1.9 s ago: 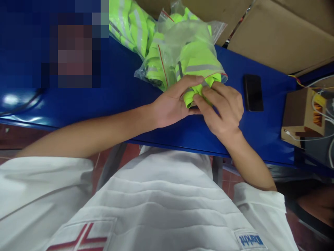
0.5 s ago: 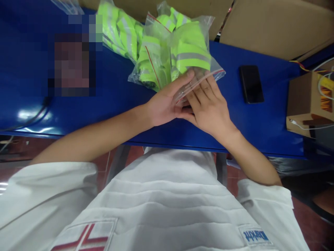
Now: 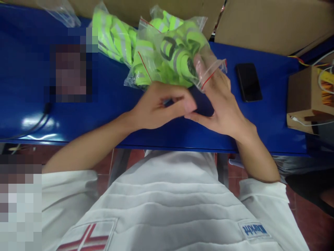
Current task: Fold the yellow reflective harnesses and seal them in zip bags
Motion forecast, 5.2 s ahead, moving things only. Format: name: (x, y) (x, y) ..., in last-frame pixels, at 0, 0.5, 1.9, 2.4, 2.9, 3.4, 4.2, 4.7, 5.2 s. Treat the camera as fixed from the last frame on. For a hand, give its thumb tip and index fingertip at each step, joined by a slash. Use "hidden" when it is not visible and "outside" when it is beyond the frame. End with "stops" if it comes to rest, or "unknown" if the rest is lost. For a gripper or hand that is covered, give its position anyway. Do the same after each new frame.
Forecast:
yellow reflective harness: (185, 52) (195, 92) (171, 111) (179, 121) (179, 111) (179, 111) (182, 117) stops
clear zip bag: (192, 56) (200, 74) (176, 107) (187, 112) (184, 103) (185, 103) (186, 109) (186, 108) (187, 112)
left hand: (191, 94)/(195, 106) (201, 111)/(203, 61) (183, 92)/(198, 86) (189, 103)/(201, 102) (179, 68)/(186, 83) (178, 70)/(191, 82) (185, 76)/(197, 87) (184, 76)/(194, 88) (186, 79)/(195, 90)

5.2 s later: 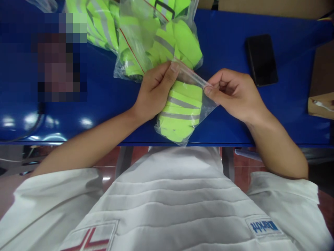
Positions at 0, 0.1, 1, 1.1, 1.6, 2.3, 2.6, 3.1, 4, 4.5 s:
yellow reflective harness: (180, 112) (180, 112) (183, 115) (183, 115) (185, 118) (187, 121) (188, 122) (192, 119) (199, 59) outside
clear zip bag: (185, 103) (185, 103) (186, 108) (186, 108) (187, 112) (189, 115) (190, 117) (197, 114) (209, 47) outside
left hand: (181, 61)/(195, 75) (181, 61)/(195, 74) (187, 69)/(200, 75) (187, 69)/(199, 76) (191, 73)/(200, 82) (194, 79)/(204, 83) (196, 82)/(206, 74) unknown
right hand: (200, 89)/(206, 92) (200, 89)/(204, 91) (198, 90)/(203, 91) (198, 90)/(201, 90) (196, 90)/(200, 91) (195, 91)/(200, 92) (197, 90)/(201, 94) (203, 83)/(208, 87) outside/(262, 33) (201, 87)/(198, 92)

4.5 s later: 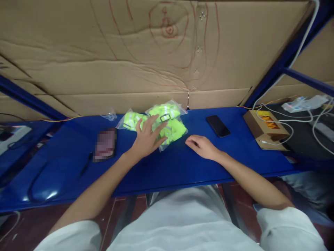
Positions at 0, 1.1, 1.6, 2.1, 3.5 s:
left hand: (166, 136)/(167, 123) (179, 162)/(187, 157) (188, 169)/(195, 155) (187, 164)/(193, 154) (187, 167)/(193, 157)
right hand: (187, 143)/(187, 145) (185, 137)/(183, 133) (188, 135)/(186, 122) (189, 136)/(186, 120) (188, 133)/(187, 125)

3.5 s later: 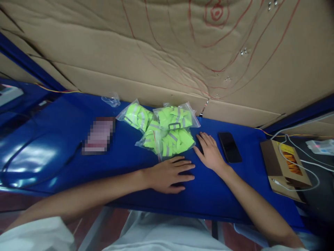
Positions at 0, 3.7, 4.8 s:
yellow reflective harness: (175, 117) (175, 117) (214, 153)
clear zip bag: (177, 116) (177, 116) (213, 152)
left hand: (184, 190)/(194, 179) (170, 152)/(176, 141) (220, 156)/(209, 159)
right hand: (195, 147)/(196, 136) (193, 110)/(192, 109) (216, 157)/(214, 158)

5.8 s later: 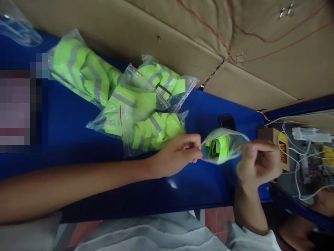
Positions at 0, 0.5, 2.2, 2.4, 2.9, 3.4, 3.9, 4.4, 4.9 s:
yellow reflective harness: (218, 147) (209, 134) (243, 125) stops
clear zip bag: (223, 146) (206, 137) hidden (227, 93) stops
yellow reflective harness: (157, 131) (157, 131) (157, 131) (157, 131) (163, 123) (206, 126) (199, 131) (202, 130) (200, 132)
clear zip bag: (152, 131) (152, 131) (152, 131) (152, 131) (157, 123) (206, 129) (199, 138) (204, 140) (204, 142)
left hand: (204, 151)/(196, 154) (196, 148)/(186, 150) (204, 172)/(197, 170) (203, 175)/(196, 171) (195, 196)/(190, 189) (199, 161)/(187, 162) (193, 138)/(182, 140) (198, 159)/(185, 153) (197, 160)/(189, 158)
right hand: (245, 144)/(242, 150) (221, 130)/(220, 135) unknown

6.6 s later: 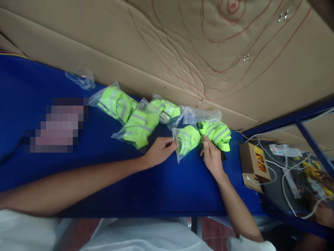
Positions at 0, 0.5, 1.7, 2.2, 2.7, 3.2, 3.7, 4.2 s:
yellow reflective harness: (188, 138) (207, 135) (233, 132) (200, 151) stops
clear zip bag: (185, 140) (202, 134) (252, 109) (244, 113) (238, 125) stops
zip bag with yellow harness inside: (140, 125) (140, 125) (140, 125) (140, 125) (142, 127) (169, 125) (167, 133) (159, 134)
left hand: (177, 141)/(172, 151) (181, 144)/(177, 150) (146, 109)/(150, 109) (148, 110)/(152, 110) (153, 104)/(151, 107) (161, 111)/(168, 113) (159, 112)/(167, 120) (155, 129)/(159, 122)
right hand: (205, 141)/(202, 136) (227, 131)/(229, 129) (276, 101)/(278, 104) (271, 109)/(274, 108) (262, 118)/(271, 112) (182, 117)/(183, 123) (179, 117)/(187, 125) (176, 117)/(173, 127)

